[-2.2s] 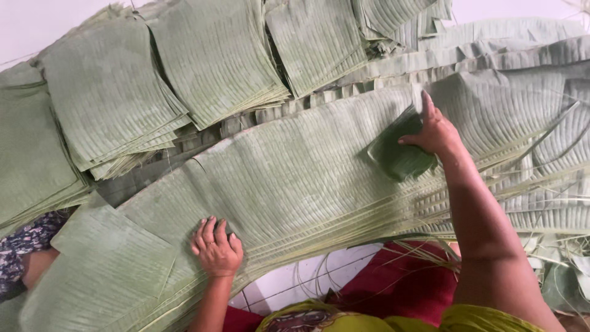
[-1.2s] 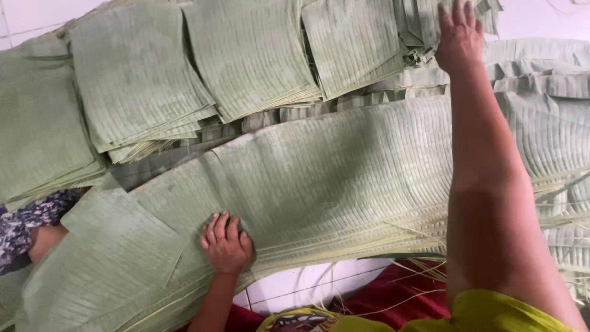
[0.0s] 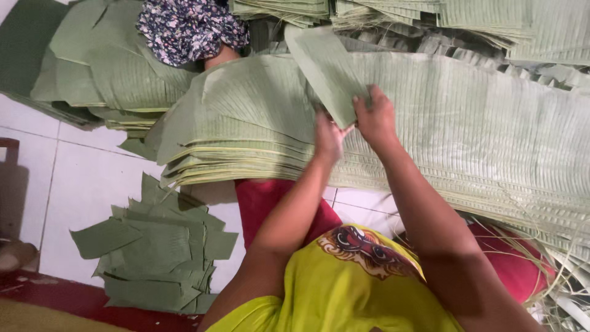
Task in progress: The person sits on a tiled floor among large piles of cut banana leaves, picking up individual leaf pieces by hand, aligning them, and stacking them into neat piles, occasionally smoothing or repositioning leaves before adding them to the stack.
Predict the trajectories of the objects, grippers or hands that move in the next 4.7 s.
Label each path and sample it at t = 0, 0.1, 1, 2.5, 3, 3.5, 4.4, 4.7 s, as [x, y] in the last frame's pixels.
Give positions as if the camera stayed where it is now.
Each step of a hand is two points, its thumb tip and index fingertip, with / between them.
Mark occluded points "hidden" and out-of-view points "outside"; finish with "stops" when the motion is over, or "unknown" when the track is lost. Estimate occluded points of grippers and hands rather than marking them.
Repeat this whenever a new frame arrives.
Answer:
rectangular banana leaf piece: [327, 74] [317, 82] [136, 257] stops
long banana leaf, torn into sheets: [433, 115] [433, 115] [433, 115] [480, 154] [463, 125] [470, 117] [477, 143] [452, 111]
left hand: [333, 104]/[335, 95] [308, 101]/[312, 95] [139, 191]/[112, 186] [369, 128]/[372, 104] [343, 96]/[337, 78] [378, 139]/[386, 125] [360, 116]/[363, 102] [362, 124]/[364, 106]
right hand: [352, 101]/[360, 93] [347, 117]/[350, 112] [396, 160]/[393, 162] [443, 216]/[438, 210] [412, 184]/[404, 186] [424, 167]/[419, 166] [441, 221]/[444, 214] [365, 170]/[361, 176]

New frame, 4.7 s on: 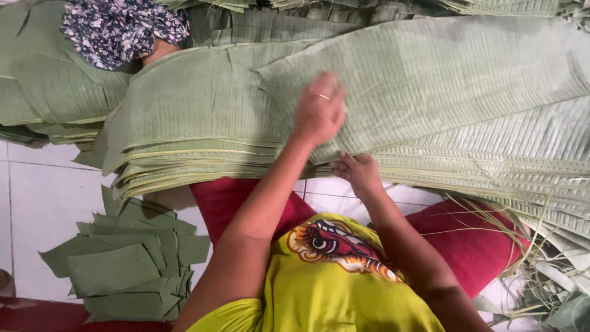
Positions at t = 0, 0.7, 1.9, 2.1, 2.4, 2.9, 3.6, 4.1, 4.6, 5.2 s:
long banana leaf, torn into sheets: [419, 83] [446, 90] [400, 92] [413, 97] [411, 120] [378, 101] [378, 104] [345, 111] [333, 105] [323, 112]
left hand: [336, 106]/[335, 87] [355, 126]/[353, 98] [353, 125]/[362, 109] [354, 123]/[359, 99] [357, 123]/[356, 97] [336, 80]/[337, 62] [358, 122]/[365, 99] [344, 94]/[345, 80] [357, 122]/[365, 106] [355, 124]/[357, 100]
right hand: [345, 153]/[342, 159] [415, 159]/[410, 155] [411, 136]/[407, 135] [417, 148]/[412, 150] [456, 202]/[457, 195] [361, 167]/[361, 171] [408, 148]/[404, 148] [419, 201]/[416, 201] [361, 150]/[355, 156] [384, 142]/[380, 145]

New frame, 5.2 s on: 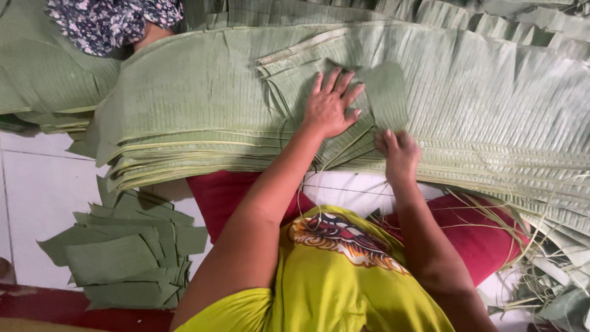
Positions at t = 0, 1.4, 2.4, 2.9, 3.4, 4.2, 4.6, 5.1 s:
long banana leaf, torn into sheets: [324, 100] [337, 94] [344, 101] outside outside outside stops
rounded banana leaf end piece: hidden hidden hidden [340, 85] [339, 93] [570, 55] outside hidden
left hand: [358, 113]/[361, 87] [341, 95]/[335, 71] [297, 123]/[295, 119] outside outside [332, 142]/[342, 105] [319, 155]/[325, 119] [321, 146]/[328, 113]

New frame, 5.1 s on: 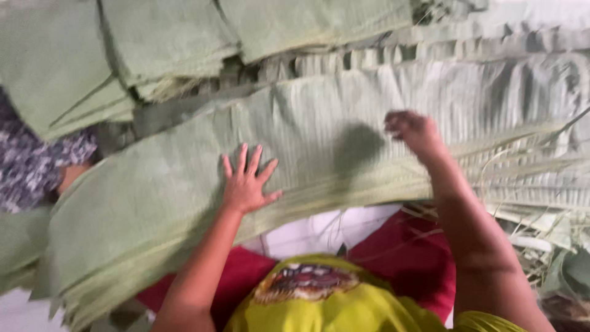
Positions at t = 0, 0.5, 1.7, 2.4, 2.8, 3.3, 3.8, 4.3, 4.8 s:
long banana leaf, torn into sheets: [323, 129] [325, 120] [382, 207] [359, 106] [345, 100] [347, 99] [368, 127] [333, 106] [363, 97]
left hand: [279, 194]/[273, 163] [276, 169]/[286, 160] [105, 260]/[115, 239] [286, 168]/[286, 149] [290, 172]/[282, 149] [269, 148]/[259, 127] [267, 147]/[258, 129] [291, 151]/[291, 134] [289, 147]/[276, 127]
right hand: [395, 121]/[388, 117] [346, 166]/[338, 165] [533, 163]/[525, 164] [504, 125]/[501, 120] [331, 151]/[326, 158] [346, 153]/[342, 156] [385, 179]/[383, 169] [332, 159]/[326, 163] [373, 168]/[370, 170]

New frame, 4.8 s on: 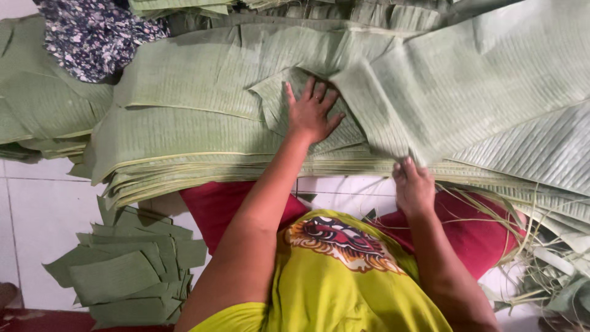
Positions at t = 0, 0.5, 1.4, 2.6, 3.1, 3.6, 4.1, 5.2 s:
long banana leaf, torn into sheets: [442, 88] [432, 90] [435, 94] [390, 88] [419, 120] [370, 96] [362, 93] [318, 103]
left hand: [339, 117]/[332, 95] [287, 82]/[286, 67] [347, 119]/[342, 95] [345, 122]/[350, 106] [342, 119]/[340, 94] [331, 104]/[328, 84] [346, 121]/[354, 103] [321, 83]/[322, 69]
right hand: [411, 160]/[408, 161] [384, 171]/[380, 174] [412, 157]/[407, 157] [395, 128]/[392, 130] [427, 187]/[425, 188] [340, 163]/[339, 169] [407, 121]/[402, 126] [409, 177]/[408, 186]

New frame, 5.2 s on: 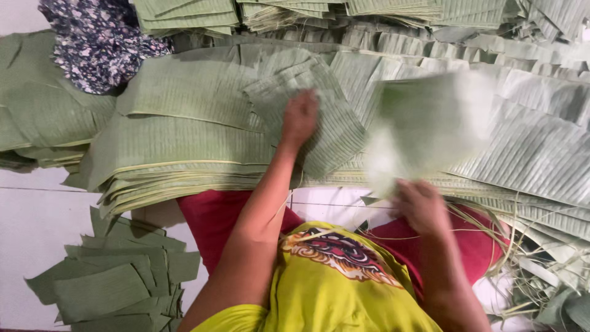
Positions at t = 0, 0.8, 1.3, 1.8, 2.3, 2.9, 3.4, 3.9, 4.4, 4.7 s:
long banana leaf, torn into sheets: [313, 115] [302, 111] [312, 118] [308, 117] [316, 125] [261, 62] outside stops
rounded banana leaf end piece: hidden hidden hidden hidden hidden [300, 115] [294, 119] [508, 88] outside hidden
left hand: [316, 97]/[317, 84] [341, 135]/[344, 122] [336, 128]/[332, 106] [288, 153]/[285, 162] [286, 158]/[279, 145] unknown
right hand: [405, 190]/[403, 199] [373, 138]/[371, 138] [562, 243]/[558, 233] [374, 136]/[377, 122] [351, 154]/[352, 149] [317, 152]/[332, 131] [329, 145]/[338, 140] [551, 118]/[545, 113] outside [525, 52]/[522, 50]

